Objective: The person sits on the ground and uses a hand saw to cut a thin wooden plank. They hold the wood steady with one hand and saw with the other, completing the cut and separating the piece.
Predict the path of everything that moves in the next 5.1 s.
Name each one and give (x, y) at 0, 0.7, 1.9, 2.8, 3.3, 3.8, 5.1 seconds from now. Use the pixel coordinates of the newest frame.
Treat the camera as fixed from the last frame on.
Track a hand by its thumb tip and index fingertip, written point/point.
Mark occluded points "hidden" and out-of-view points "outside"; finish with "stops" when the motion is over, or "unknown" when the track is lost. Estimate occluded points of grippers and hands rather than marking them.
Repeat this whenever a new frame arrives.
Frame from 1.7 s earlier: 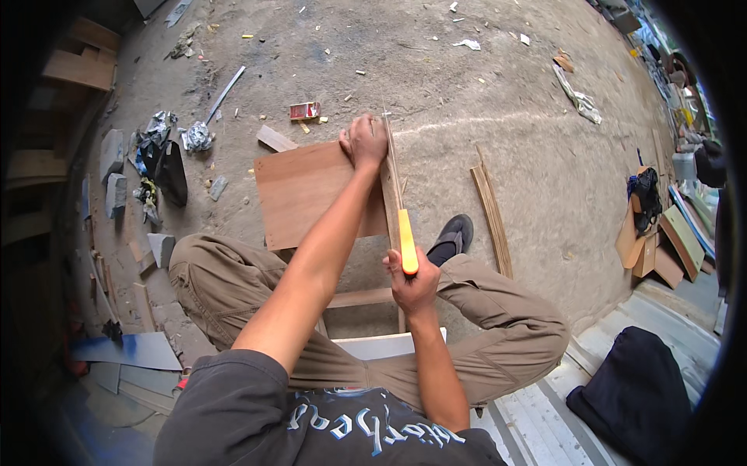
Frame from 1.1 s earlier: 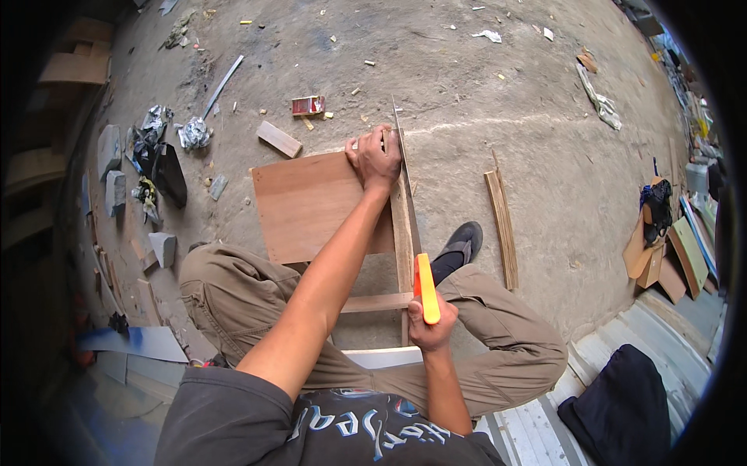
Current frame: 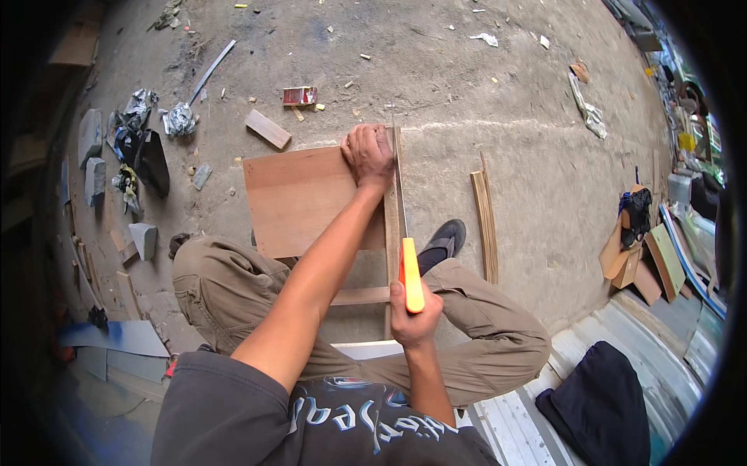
hand saw with orange-yellow handle: (405, 227) (419, 238) (451, 236) (470, 259) (476, 259) (438, 218) (412, 215)
thin wooden plank: (392, 210) (397, 219) (368, 208) (374, 229) (381, 218) (385, 188) (394, 209)
left hand: (384, 135)/(382, 133) (388, 137)/(384, 140) (321, 127)/(318, 134) (329, 186)/(345, 173) (336, 163)/(350, 161) (369, 147)/(374, 150) (391, 164)/(382, 135)
right hand: (389, 286)/(397, 290) (405, 295)/(410, 304) (403, 271)/(430, 260) (430, 285)/(441, 287) (430, 288)/(444, 292) (412, 251)/(420, 251) (401, 273)/(405, 272)

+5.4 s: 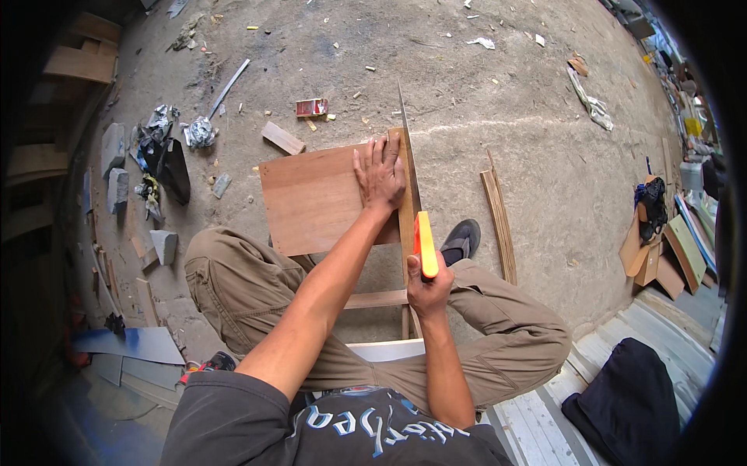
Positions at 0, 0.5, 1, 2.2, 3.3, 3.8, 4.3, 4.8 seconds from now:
hand saw with orange-yellow handle: (417, 198) (417, 206) (420, 214) (420, 184) (423, 220) (418, 193) (417, 148) (411, 131)
right hand: (407, 257)/(418, 265) (405, 262)/(419, 273) (411, 266)/(422, 278) (418, 243)/(420, 254) (422, 262)/(422, 263) (416, 245)/(416, 251) (415, 208)/(415, 217) (414, 171)/(414, 182)

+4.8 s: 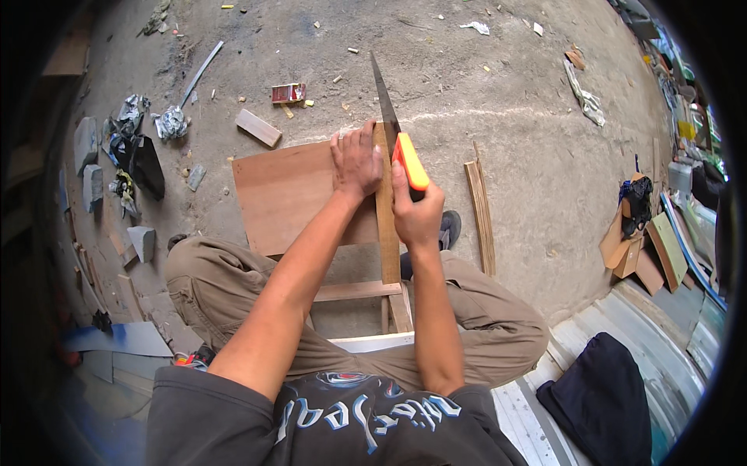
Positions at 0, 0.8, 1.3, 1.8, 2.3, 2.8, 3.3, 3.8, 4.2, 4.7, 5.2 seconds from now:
hand saw with orange-yellow handle: (393, 132) (483, 167) (458, 281) (463, 258) (413, 218) (398, 209) (407, 232) (406, 215) (412, 224) (406, 232) (419, 222)
thin wooden plank: (385, 204) (391, 232) (382, 328) (390, 223) (379, 175) (388, 193) (391, 203) (390, 201) (394, 206) (389, 200) (397, 206)
left hand: (380, 152)/(373, 121) (382, 215)/(382, 170) (370, 322)/(372, 292) (377, 154)/(377, 145) (361, 120)/(355, 110) (372, 128)/(364, 119) (374, 130)/(370, 119) (375, 135)/(368, 123) (380, 132)/(374, 121) (377, 134)/(369, 120) (383, 146)/(368, 125)
right hand: (395, 177)/(394, 186) (429, 241)/(435, 252) (397, 332)/(418, 334) (418, 293)/(437, 279) (385, 271)/(395, 256) (389, 266)/(397, 273) (405, 276)/(405, 283) (406, 269)/(408, 276) (415, 283)/(414, 288) (395, 287)/(397, 295) (420, 279)/(419, 285)

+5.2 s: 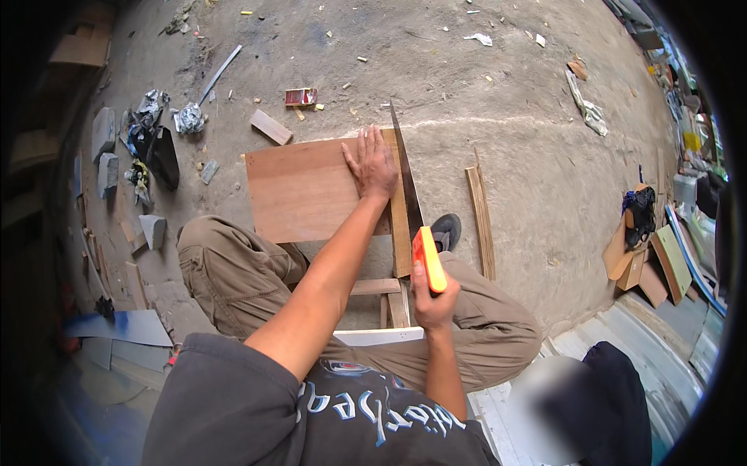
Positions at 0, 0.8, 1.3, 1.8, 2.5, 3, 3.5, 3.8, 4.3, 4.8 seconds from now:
hand saw with orange-yellow handle: (416, 213) (402, 212) (410, 215) (415, 215) (402, 200) (390, 195) (394, 189) (395, 164) (414, 164) (426, 195)
thin wooden plank: (398, 204) (387, 199) (393, 198) (395, 201) (387, 185) (383, 180) (385, 184) (387, 180) (396, 188) (393, 209)
left hand: (387, 146)/(374, 127) (383, 139)/(375, 128) (384, 135)/(378, 128) (391, 134)/(384, 126) (382, 117)/(377, 110) (375, 137)/(364, 120) (381, 145)/(370, 122) (383, 147)/(373, 122) (385, 148)/(381, 128) (387, 145)/(382, 131)
right hand: (415, 267)/(414, 275) (402, 263)/(396, 275) (415, 271)/(407, 285) (423, 268)/(412, 278) (399, 249)/(394, 262) (378, 245)/(383, 259) (380, 240)/(387, 250) (385, 214)/(389, 226) (400, 202)/(399, 216) (419, 228)/(412, 238)

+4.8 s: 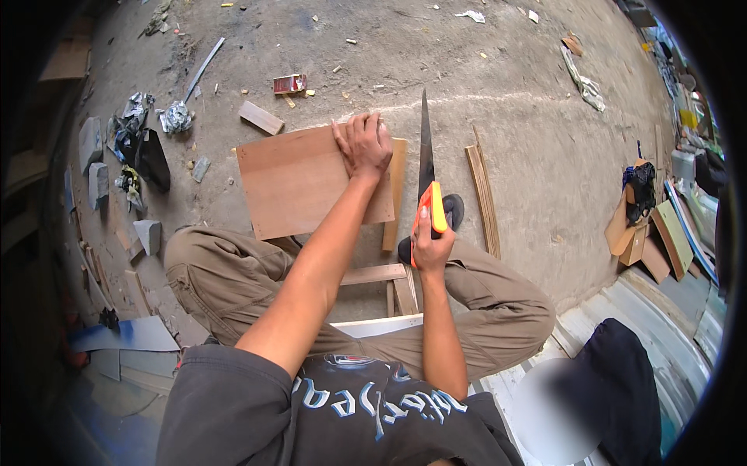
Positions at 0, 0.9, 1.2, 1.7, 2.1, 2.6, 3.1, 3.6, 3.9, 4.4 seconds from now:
hand saw with orange-yellow handle: (427, 178) (430, 160) (446, 140) (421, 139) (406, 162) (369, 179) (353, 176) (350, 141) (350, 165) (347, 134)
thin wooden plank: (394, 195) (403, 180) (423, 169) (398, 174) (360, 164) (353, 166) (352, 172) (352, 166) (349, 172) (351, 159)
left hand: (383, 128)/(376, 114) (367, 167)/(365, 141) (378, 185)/(384, 160) (380, 144)/(391, 148) (357, 138)/(336, 127) (344, 152)/(332, 128) (346, 161)/(336, 132) stops
right hand: (422, 212)/(415, 223) (397, 190)/(407, 186) (418, 174)/(432, 170) (393, 177)/(407, 172) (376, 210)/(393, 195) (363, 227)/(369, 226) (354, 218)/(359, 224) (351, 195)/(356, 204) (351, 212)/(354, 221) (344, 186)/(349, 191)

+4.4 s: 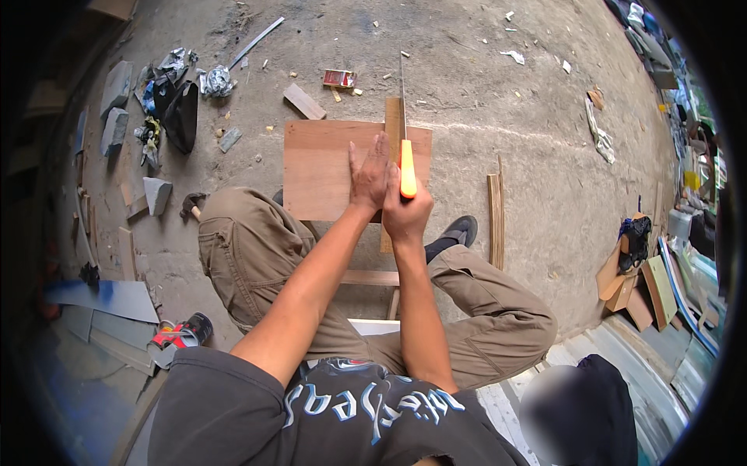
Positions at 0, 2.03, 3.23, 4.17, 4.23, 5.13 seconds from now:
hand saw with orange-yellow handle: (405, 134) (410, 141) (413, 130) (408, 200) stops
thin wooden plank: (392, 161) (398, 171) (399, 163) (400, 179) stops
right hand: (393, 181)/(394, 188) (398, 187)/(398, 194) (399, 180)/(399, 190) (398, 195)/(398, 197) (395, 210)/(395, 207) (394, 246)/(395, 249)

